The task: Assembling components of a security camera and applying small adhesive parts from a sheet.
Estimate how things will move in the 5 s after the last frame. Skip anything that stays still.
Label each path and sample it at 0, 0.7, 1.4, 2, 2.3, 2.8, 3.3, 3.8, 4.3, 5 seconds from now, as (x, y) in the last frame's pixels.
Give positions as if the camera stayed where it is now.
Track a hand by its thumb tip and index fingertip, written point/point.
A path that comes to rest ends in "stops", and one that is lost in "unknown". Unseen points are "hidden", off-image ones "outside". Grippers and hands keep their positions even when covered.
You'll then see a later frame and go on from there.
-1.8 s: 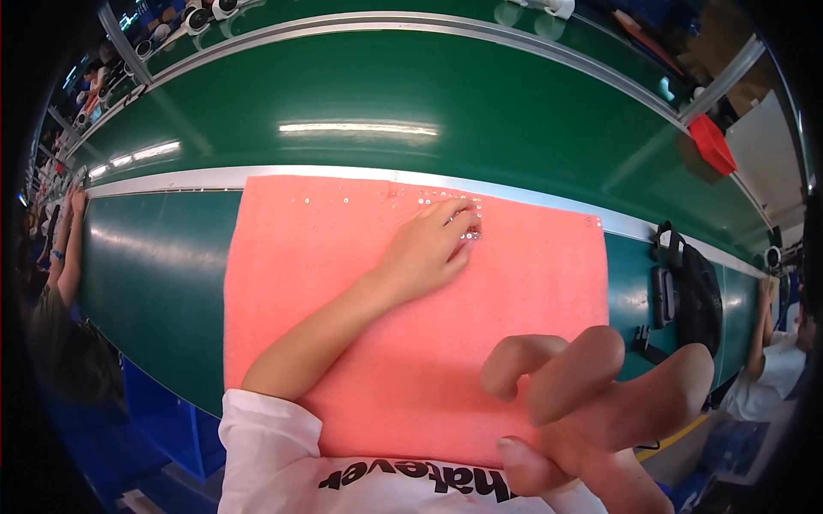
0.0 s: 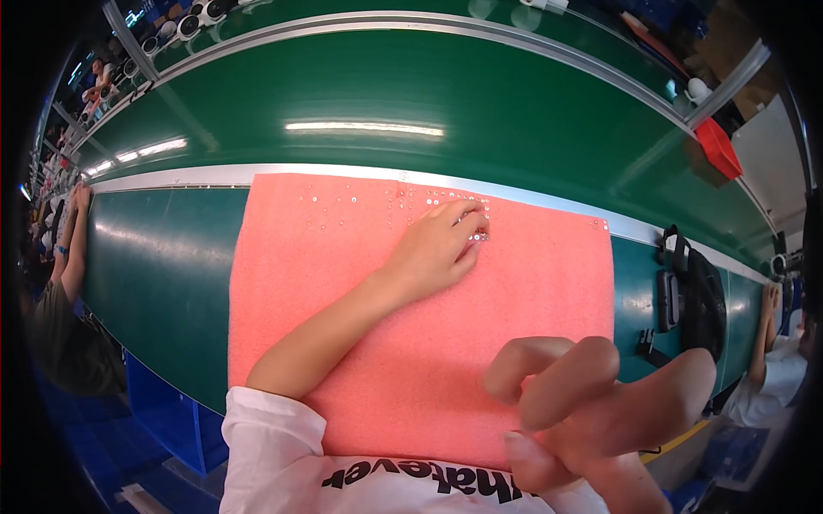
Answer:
left hand: (474, 245)/(480, 228) (477, 249)/(480, 232) (478, 245)/(481, 223) (482, 245)/(483, 224) (482, 245)/(482, 225) (482, 245)/(483, 225) (482, 246)/(484, 224) (477, 248)/(478, 228) (473, 248)/(475, 225) (515, 320)/(518, 310)
right hand: (507, 407)/(568, 448) (482, 233)/(465, 218) (485, 227)/(470, 216) (483, 226)/(471, 216) (483, 227)/(471, 217) (483, 227)/(471, 217) (484, 227)/(472, 217) (477, 228)/(467, 219) (479, 224)/(466, 216) (497, 206)/(485, 195)

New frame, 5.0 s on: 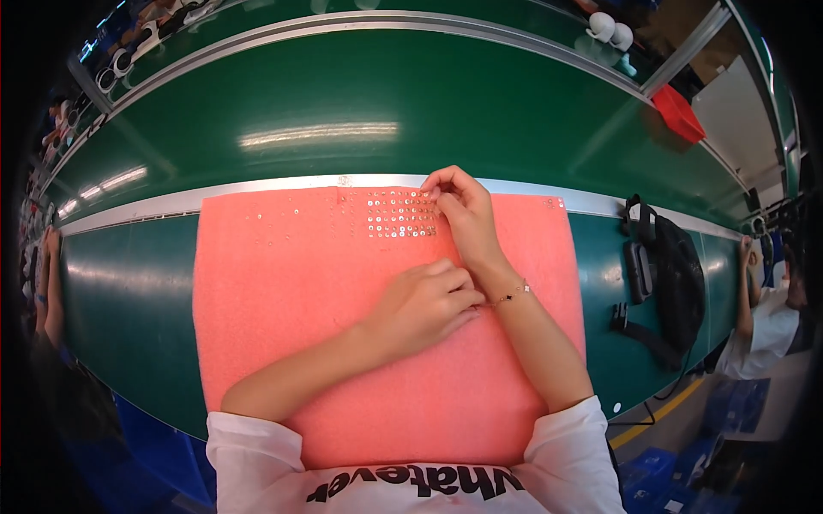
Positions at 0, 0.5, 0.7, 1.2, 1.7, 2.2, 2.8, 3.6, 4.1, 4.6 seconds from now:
left hand: (472, 314)/(474, 303) (467, 305)/(466, 296) (459, 295)/(456, 287) (456, 295)/(451, 292) (454, 290)/(452, 285) (459, 323)/(462, 314) (452, 324)/(456, 319) (449, 296)/(459, 288) (446, 310)/(460, 307) (443, 324)/(452, 319)

